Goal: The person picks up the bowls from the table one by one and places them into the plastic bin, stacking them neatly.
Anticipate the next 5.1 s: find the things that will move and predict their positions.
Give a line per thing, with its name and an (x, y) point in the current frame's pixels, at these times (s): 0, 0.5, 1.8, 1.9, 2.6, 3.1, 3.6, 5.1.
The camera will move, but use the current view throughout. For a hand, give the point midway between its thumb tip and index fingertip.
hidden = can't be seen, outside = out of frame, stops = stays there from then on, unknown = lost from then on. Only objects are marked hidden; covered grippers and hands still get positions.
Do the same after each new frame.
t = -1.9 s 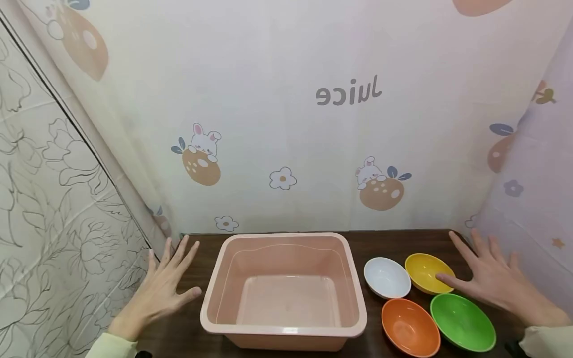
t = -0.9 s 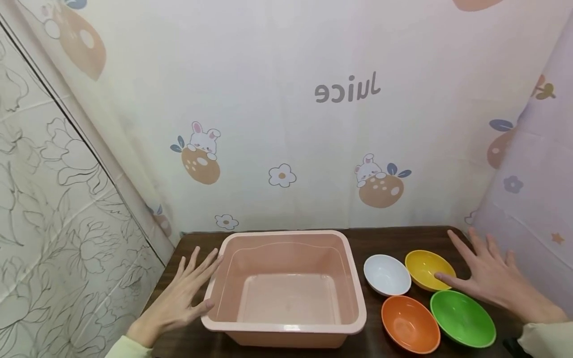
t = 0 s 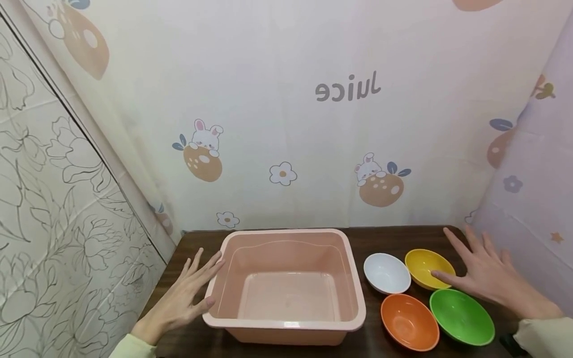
right hand: (451, 249) (438, 246) (411, 246) (407, 246) (386, 260) (379, 266) (377, 272) (375, 276)

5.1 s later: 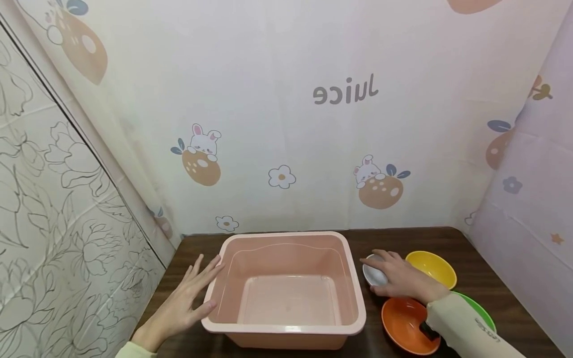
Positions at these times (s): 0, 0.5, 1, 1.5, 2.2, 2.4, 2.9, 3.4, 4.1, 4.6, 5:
small white bowl: (384, 274) (385, 268) (386, 250) (381, 238) (358, 229) (349, 228) (330, 231) (311, 237) (288, 247) (280, 255) (276, 261)
right hand: (376, 278) (378, 270) (378, 253) (373, 242) (348, 235) (340, 234) (322, 238) (303, 245) (281, 256) (273, 265) (269, 272)

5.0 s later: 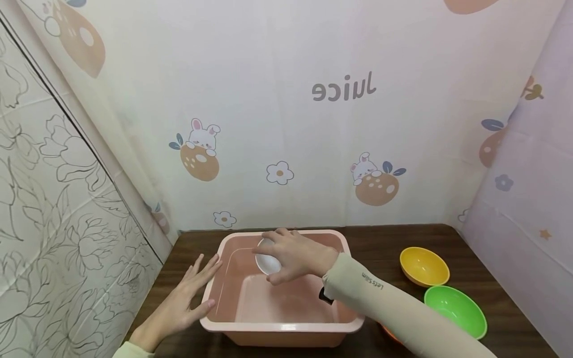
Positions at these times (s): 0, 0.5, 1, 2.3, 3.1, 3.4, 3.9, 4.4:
small white bowl: (275, 257) (267, 266) (262, 274) (260, 285) stops
right hand: (268, 267) (260, 278) (254, 287) (253, 298) stops

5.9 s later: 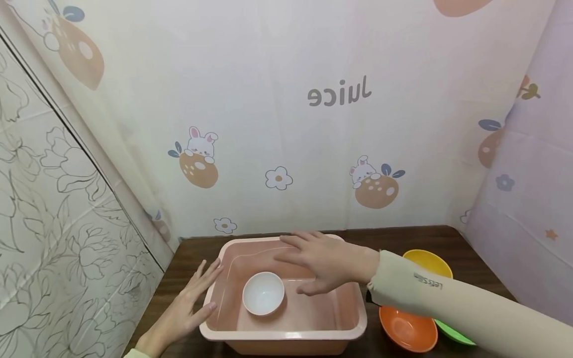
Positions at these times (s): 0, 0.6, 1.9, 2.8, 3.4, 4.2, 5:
right hand: (294, 275) (329, 250) (389, 232) (407, 259) (411, 268) stops

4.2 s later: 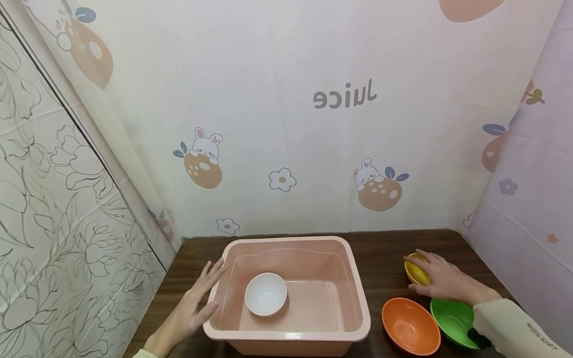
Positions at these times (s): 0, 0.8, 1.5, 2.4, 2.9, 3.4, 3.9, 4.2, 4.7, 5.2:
small yellow bowl: (427, 272) (426, 271) (425, 270) (418, 258) (413, 250) (405, 245) (399, 240) (394, 237) (388, 235) (383, 236)
right hand: (417, 275) (418, 272) (417, 272) (408, 263) (402, 256) (394, 251) (388, 247) (385, 245) (378, 243) (372, 245)

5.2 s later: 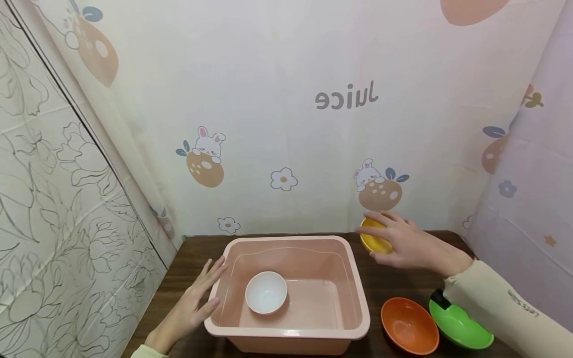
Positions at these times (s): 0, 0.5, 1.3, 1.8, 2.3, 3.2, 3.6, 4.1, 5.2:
small yellow bowl: (383, 236) (379, 236) (369, 238) (363, 237) (353, 237) (327, 242) (317, 245) (309, 248) (285, 265)
right hand: (372, 244) (369, 245) (359, 247) (352, 246) (343, 247) (318, 255) (308, 259) (300, 263) (275, 281)

